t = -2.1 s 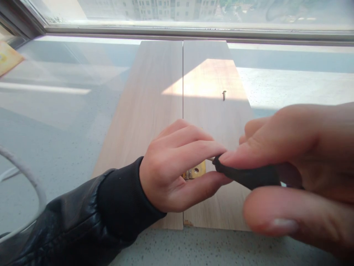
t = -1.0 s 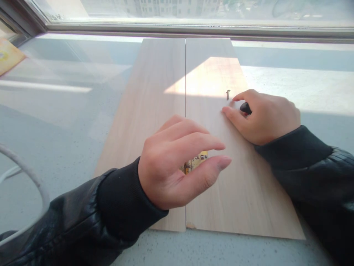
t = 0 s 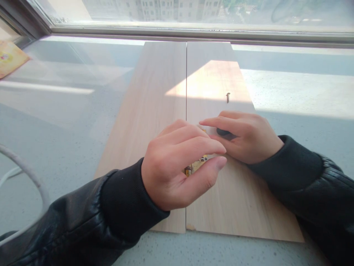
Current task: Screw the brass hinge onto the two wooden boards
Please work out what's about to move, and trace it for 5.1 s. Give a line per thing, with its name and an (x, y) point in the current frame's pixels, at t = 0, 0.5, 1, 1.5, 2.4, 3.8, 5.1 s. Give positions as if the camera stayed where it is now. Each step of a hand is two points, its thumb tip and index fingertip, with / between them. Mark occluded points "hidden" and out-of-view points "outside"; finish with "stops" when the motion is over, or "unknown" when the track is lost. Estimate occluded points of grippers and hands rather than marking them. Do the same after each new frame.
black-handled screwdriver: (226, 134) (229, 132) (238, 115) (243, 107) (243, 111) (239, 165) (228, 175)
small metal screw: (228, 98) (228, 98) (228, 98) (228, 94) (220, 107) hidden hidden
left hand: (222, 156)/(224, 160) (223, 155)/(220, 164) (222, 150)/(209, 164) (224, 153)/(210, 165) (217, 148)/(207, 162) (207, 136)/(200, 152) (207, 138)/(198, 156)
right hand: (207, 133)/(200, 127) (208, 129)/(210, 132) (225, 108)/(223, 97) (228, 103)/(229, 97) (227, 103)/(221, 97) (207, 162)/(207, 167) (206, 172)/(202, 178)

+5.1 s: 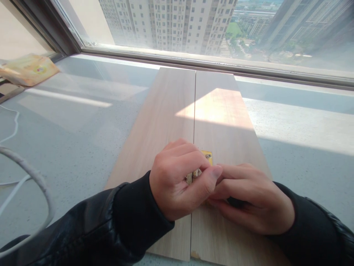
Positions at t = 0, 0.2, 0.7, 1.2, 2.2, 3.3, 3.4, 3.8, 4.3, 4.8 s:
black-handled screwdriver: (236, 202) (234, 203) (232, 205) (229, 202) (229, 201) (230, 199) (230, 200) (231, 201) (231, 203) (247, 198)
left hand: (219, 168)/(210, 182) (219, 167)/(210, 181) (221, 170)/(211, 183) (223, 172)/(212, 184) (224, 174)/(213, 185) (227, 182)/(216, 193) (227, 181)/(216, 194) (227, 180)/(216, 193) (228, 183)/(216, 195) (226, 184)/(217, 196)
right hand: (213, 196)/(210, 203) (208, 201)/(221, 207) (212, 206)/(208, 208) (209, 212)/(205, 205) (209, 203)/(205, 203) (211, 200)/(215, 205) (209, 200)/(215, 203) (216, 200)/(216, 206) (209, 199)/(211, 203) (221, 200)/(225, 199)

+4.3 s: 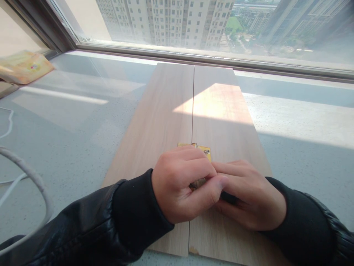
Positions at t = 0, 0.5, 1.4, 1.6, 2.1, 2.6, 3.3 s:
black-handled screwdriver: (229, 198) (245, 192) (274, 170) (280, 162) (273, 162) (258, 163) (251, 158)
left hand: (225, 177)/(214, 191) (223, 179)/(215, 191) (215, 196)/(209, 197) (219, 195)/(205, 195) (221, 198)/(207, 197) (209, 193)/(205, 199) (209, 194)/(209, 196)
right hand: (206, 194)/(209, 199) (219, 195)/(222, 195) (271, 155)/(263, 166) (285, 145)/(272, 158) (275, 142)/(256, 159) (266, 154)/(239, 165) (261, 139)/(242, 160)

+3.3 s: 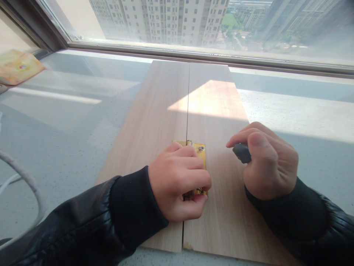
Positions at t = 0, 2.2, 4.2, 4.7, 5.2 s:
black-handled screwdriver: (242, 153) (266, 184) (255, 222) (246, 223) (243, 218)
left hand: (202, 190)/(202, 192) (206, 190)/(201, 191) (214, 193)/(202, 193) (217, 195)/(207, 197) (217, 195)/(200, 195)

